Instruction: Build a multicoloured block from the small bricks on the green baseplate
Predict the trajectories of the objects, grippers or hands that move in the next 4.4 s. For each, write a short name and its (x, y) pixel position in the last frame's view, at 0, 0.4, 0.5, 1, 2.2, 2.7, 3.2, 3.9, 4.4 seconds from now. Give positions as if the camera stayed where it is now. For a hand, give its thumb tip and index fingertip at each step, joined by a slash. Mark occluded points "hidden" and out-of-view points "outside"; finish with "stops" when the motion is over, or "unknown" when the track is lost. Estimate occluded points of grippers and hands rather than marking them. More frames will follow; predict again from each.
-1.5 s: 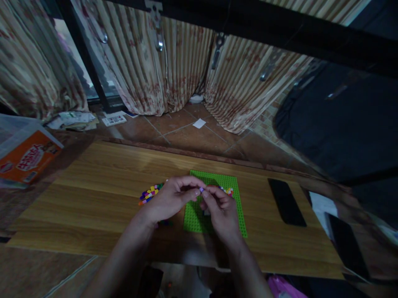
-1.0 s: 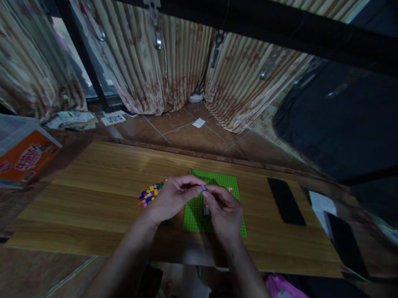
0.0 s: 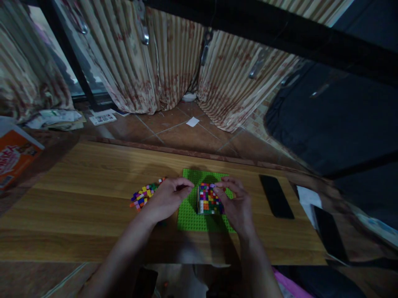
small lavender brick: (212, 186) (204, 192) (205, 192) (203, 191) (203, 191) hidden hidden hidden hidden
small green brick: hidden hidden hidden hidden hidden (197, 189) (200, 193) (213, 190) (209, 190)
left hand: (193, 189)/(196, 189) (196, 195)/(201, 190) (196, 196)/(202, 190) (198, 196)/(203, 191) (199, 197)/(204, 194) (197, 191)/(199, 180) (202, 192)/(206, 184) (196, 190)/(200, 188) (200, 194)/(205, 193)
right hand: (215, 187)/(214, 187) (206, 192)/(205, 191) (206, 191)/(205, 190) (206, 190)/(204, 192) (207, 191)/(203, 193) (206, 193)/(201, 187) (203, 195)/(200, 189) (214, 190)/(213, 188) (209, 190)/(209, 189)

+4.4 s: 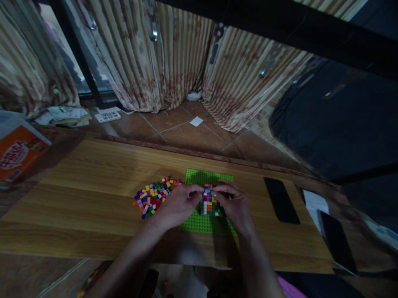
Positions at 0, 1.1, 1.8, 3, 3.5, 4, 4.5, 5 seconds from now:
small light blue brick: hidden hidden hidden hidden (176, 185) (186, 190) (221, 187) (215, 189)
left hand: (204, 196)/(208, 194) (167, 171)/(171, 169) (160, 188)/(173, 182) (160, 186)/(168, 188) (176, 185)/(177, 187) (189, 186)/(185, 193) (194, 186)/(195, 183) (209, 193)/(207, 182)
right hand: (212, 192)/(212, 190) (209, 192)/(208, 191) (180, 200)/(176, 183) (171, 192)/(166, 195) (176, 188)/(173, 188) (187, 194)/(182, 190) (225, 188)/(221, 188) (218, 191)/(216, 191)

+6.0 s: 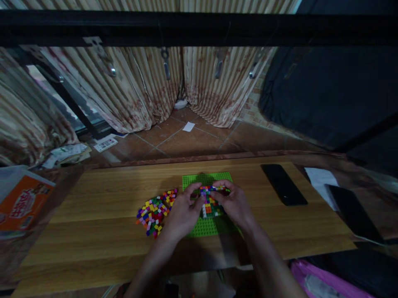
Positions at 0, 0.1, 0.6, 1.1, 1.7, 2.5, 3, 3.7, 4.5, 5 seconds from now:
small white brick: hidden hidden hidden hidden hidden (160, 197) (160, 191) (174, 183) (195, 181) (219, 190)
small red brick: hidden hidden hidden hidden hidden hidden hidden hidden (182, 186) (190, 188)
left hand: (205, 197)/(204, 185) (202, 195)/(202, 184) (162, 178)/(161, 174) (142, 181)/(142, 179) (133, 184)/(133, 182) (138, 184)/(139, 182) (149, 184)/(149, 181) (174, 188)/(181, 185) (181, 189)/(185, 186) (189, 190)/(192, 189)
right hand: (212, 192)/(213, 187) (213, 191)/(214, 184) (179, 211)/(170, 211) (173, 203)/(167, 189) (166, 204)/(157, 200) (166, 199)/(162, 201) (163, 194)/(162, 195) (177, 188)/(173, 182) (199, 183)/(193, 181) (222, 190)/(219, 192)

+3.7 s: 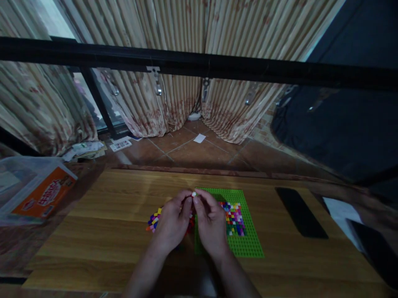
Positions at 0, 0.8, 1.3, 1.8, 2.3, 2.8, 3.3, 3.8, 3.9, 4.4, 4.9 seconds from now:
small white brick: (194, 194) (214, 194) (235, 206) (230, 206) (231, 208) hidden hidden hidden hidden hidden hidden
small red brick: hidden (199, 197) (206, 200) (211, 203) (215, 205) (213, 202) (221, 204) (223, 204) (222, 204) (244, 204) (235, 208)
left hand: (193, 198)/(199, 196) (198, 200)/(201, 198) (206, 202)/(207, 201) (211, 205)/(212, 203) (214, 207)/(216, 208) (214, 204)/(215, 200) (218, 207)/(219, 196) (219, 208)/(221, 203) (220, 208)/(221, 204) (212, 204)/(212, 202) (213, 207)/(213, 205)
right hand: (197, 199)/(193, 192) (219, 197)/(211, 194) (239, 208)/(235, 209) (232, 208)/(234, 207) (231, 207)/(231, 201) (238, 202)/(236, 198) (223, 207)/(218, 206) (226, 207)/(221, 206) (226, 207)/(221, 206) (247, 206)/(242, 205) (236, 208)/(235, 210)

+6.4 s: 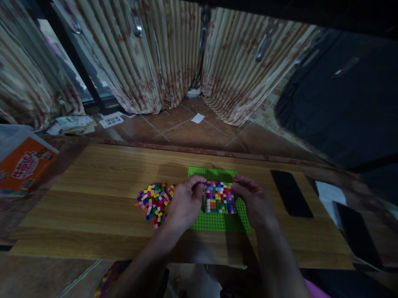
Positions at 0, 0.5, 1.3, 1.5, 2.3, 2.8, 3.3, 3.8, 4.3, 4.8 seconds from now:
small purple brick: (211, 186) (214, 186) (228, 188) (227, 189) hidden hidden hidden hidden hidden hidden
small dark brick: hidden hidden hidden hidden hidden hidden (168, 219) (236, 190) (232, 189) (231, 190)
left hand: (204, 184)/(208, 183) (215, 187)/(215, 174) (205, 185)/(205, 177) (207, 187)/(208, 180) (184, 173)/(187, 168) (153, 168)/(154, 165) (151, 169)/(152, 166) (192, 187)/(196, 184) (206, 189)/(209, 187) (207, 190)/(210, 187)
right hand: (234, 183)/(237, 179) (217, 191)/(211, 184) (227, 191)/(228, 189) (227, 189)/(230, 189) (235, 187)/(238, 187) (173, 231)/(166, 228) (174, 221)/(167, 224) (236, 192)/(236, 192) (232, 191)/(231, 190) (231, 190)/(236, 189)

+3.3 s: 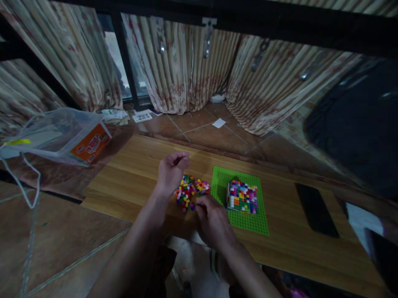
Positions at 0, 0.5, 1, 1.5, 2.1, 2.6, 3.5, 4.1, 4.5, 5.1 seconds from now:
small dark brick: (196, 204) (261, 190) (255, 190) (255, 190) hidden hidden hidden hidden hidden hidden
small blue brick: hidden hidden hidden hidden hidden hidden hidden (234, 190) (261, 191) (260, 187)
left hand: (191, 158)/(190, 157) (221, 180)/(223, 179) (232, 185)/(234, 184) (233, 185)/(235, 185) (231, 189)/(234, 182) (225, 185)/(230, 181) (197, 168)/(201, 165) (212, 178)/(216, 175) (226, 184)/(227, 181) (229, 185)/(231, 183)
right hand: (201, 207)/(195, 208) (262, 192)/(260, 192) (255, 191)/(254, 191) (255, 190)/(259, 191) (255, 191)/(259, 189) (262, 189)/(266, 191) (194, 209)/(192, 209) (239, 194)/(230, 188) (263, 193)/(259, 188) (262, 190)/(258, 186)

